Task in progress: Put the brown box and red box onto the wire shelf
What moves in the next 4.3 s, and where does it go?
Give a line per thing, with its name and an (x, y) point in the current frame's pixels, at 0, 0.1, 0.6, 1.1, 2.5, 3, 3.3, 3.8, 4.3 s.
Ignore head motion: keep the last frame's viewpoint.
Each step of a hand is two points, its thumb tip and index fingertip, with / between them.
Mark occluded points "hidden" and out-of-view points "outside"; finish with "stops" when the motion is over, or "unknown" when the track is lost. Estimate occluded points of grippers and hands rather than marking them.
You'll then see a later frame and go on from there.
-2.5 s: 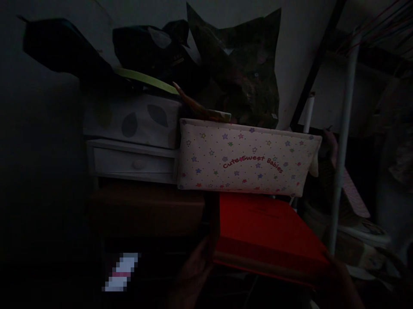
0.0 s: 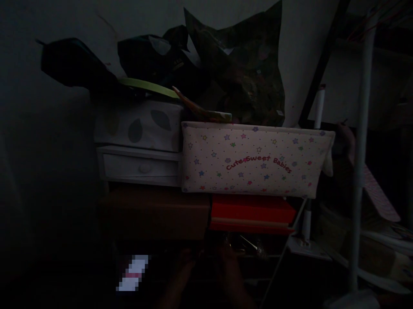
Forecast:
left hand: (194, 260)/(192, 252) (196, 260)/(194, 251) (201, 250)/(199, 240) (195, 250)/(197, 238) (185, 251)/(184, 242) unknown
right hand: (218, 259)/(211, 249) (211, 259)/(203, 242) (206, 252)/(197, 235) (204, 241)/(207, 228) unknown

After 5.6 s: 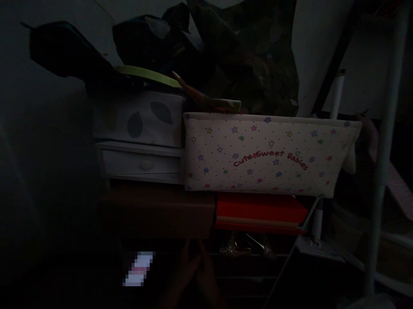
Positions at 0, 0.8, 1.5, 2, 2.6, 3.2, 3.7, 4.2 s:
glittery high-heeled shoe: (230, 246) (233, 245) (235, 242) (229, 240) (226, 238) stops
left hand: (198, 251)/(194, 235) (225, 262)/(222, 252) (233, 263)/(226, 242) (228, 258)/(220, 241) (227, 256)/(218, 240) (225, 253)/(219, 240) (228, 260)/(228, 253) (231, 265)/(235, 262)
right hand: (195, 259)/(196, 238) (235, 256)/(229, 234) (231, 239)/(236, 229) (226, 236)/(232, 230) (223, 235)/(228, 226) (226, 235)/(228, 227) (266, 246)/(257, 245) (258, 240)/(255, 243)

